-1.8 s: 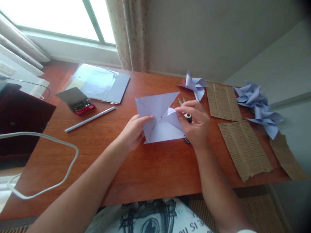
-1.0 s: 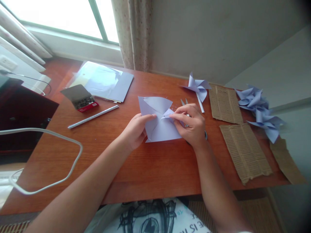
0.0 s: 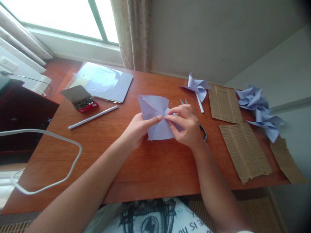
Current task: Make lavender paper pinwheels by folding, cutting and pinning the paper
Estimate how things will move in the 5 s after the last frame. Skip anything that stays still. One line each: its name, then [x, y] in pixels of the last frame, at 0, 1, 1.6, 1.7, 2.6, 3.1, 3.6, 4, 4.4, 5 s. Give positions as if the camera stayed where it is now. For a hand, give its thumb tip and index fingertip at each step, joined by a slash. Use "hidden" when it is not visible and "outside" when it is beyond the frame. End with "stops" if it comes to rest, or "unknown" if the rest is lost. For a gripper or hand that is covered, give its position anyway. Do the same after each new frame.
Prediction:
lavender paper pinwheel: [161, 118] [166, 127] [166, 128] [166, 127] [172, 122] [171, 123] [169, 122] [167, 122] [166, 122] [164, 121]
left hand: [165, 116]/[165, 113] [164, 127]/[161, 131] [169, 125]/[166, 125] [170, 124]/[167, 124] [157, 126]/[172, 127] [168, 130]/[171, 124] [164, 120]/[171, 121] [167, 121]/[170, 120] [167, 120]/[170, 119] [168, 123]/[168, 119]
right hand: [171, 121]/[164, 120] [175, 114]/[171, 114] [169, 119]/[169, 118] [169, 119]/[169, 118] [176, 116]/[179, 114] [174, 117]/[176, 117] [174, 118]/[173, 118] [175, 120]/[170, 119] [172, 119]/[170, 120] [169, 120]/[168, 120]

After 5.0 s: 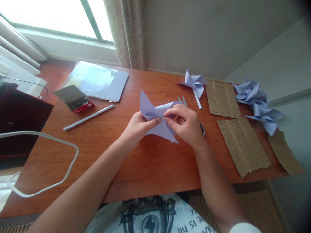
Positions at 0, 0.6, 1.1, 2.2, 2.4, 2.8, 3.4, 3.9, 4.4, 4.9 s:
lavender paper pinwheel: [160, 119] [152, 115] [155, 114] [149, 109] [149, 109] [149, 109] [156, 115] stops
left hand: [165, 120]/[164, 116] [154, 111]/[154, 111] [159, 115]/[157, 114] [150, 108]/[148, 108] [150, 108]/[148, 108] [150, 108]/[149, 109] [159, 116]/[158, 117] [162, 117]/[161, 117] stops
right hand: [166, 118]/[164, 118] [165, 122]/[156, 119] [159, 121]/[162, 120] [175, 123]/[164, 121] [175, 120]/[164, 121] [168, 120]/[162, 121] [161, 120]/[161, 122] [162, 118]/[164, 121] stops

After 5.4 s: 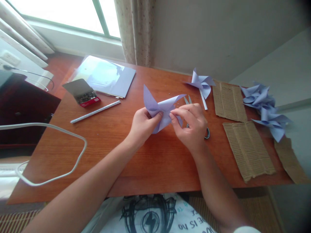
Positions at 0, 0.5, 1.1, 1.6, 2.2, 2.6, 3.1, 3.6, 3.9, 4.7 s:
lavender paper pinwheel: [163, 113] [164, 113] [169, 110] [180, 107] [185, 108] [184, 106] [177, 107] [170, 109] [167, 111] [166, 112]
left hand: [165, 114]/[163, 116] [165, 115]/[164, 117] [168, 123]/[171, 121] [160, 121]/[169, 111] [159, 115]/[167, 112] [162, 114]/[168, 113] [175, 115]/[179, 116] [173, 126]/[179, 118] [169, 124]/[171, 120] [167, 118]/[166, 118]
right hand: [172, 115]/[170, 115] [168, 115]/[166, 115] [173, 112]/[171, 115] [175, 111]/[176, 111] [179, 111]/[183, 110] [177, 112]/[179, 111] [176, 111]/[178, 115] [174, 112]/[172, 116] [172, 114]/[170, 117] [170, 114]/[168, 118]

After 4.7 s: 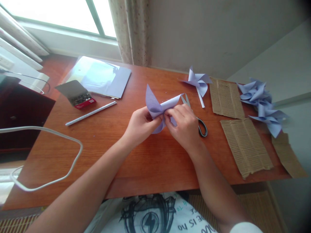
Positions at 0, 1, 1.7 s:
left hand: [163, 118]/[163, 118] [163, 112]/[161, 111] [166, 118]/[164, 115]
right hand: [167, 114]/[165, 118] [185, 101]/[177, 104] [167, 116]/[167, 114]

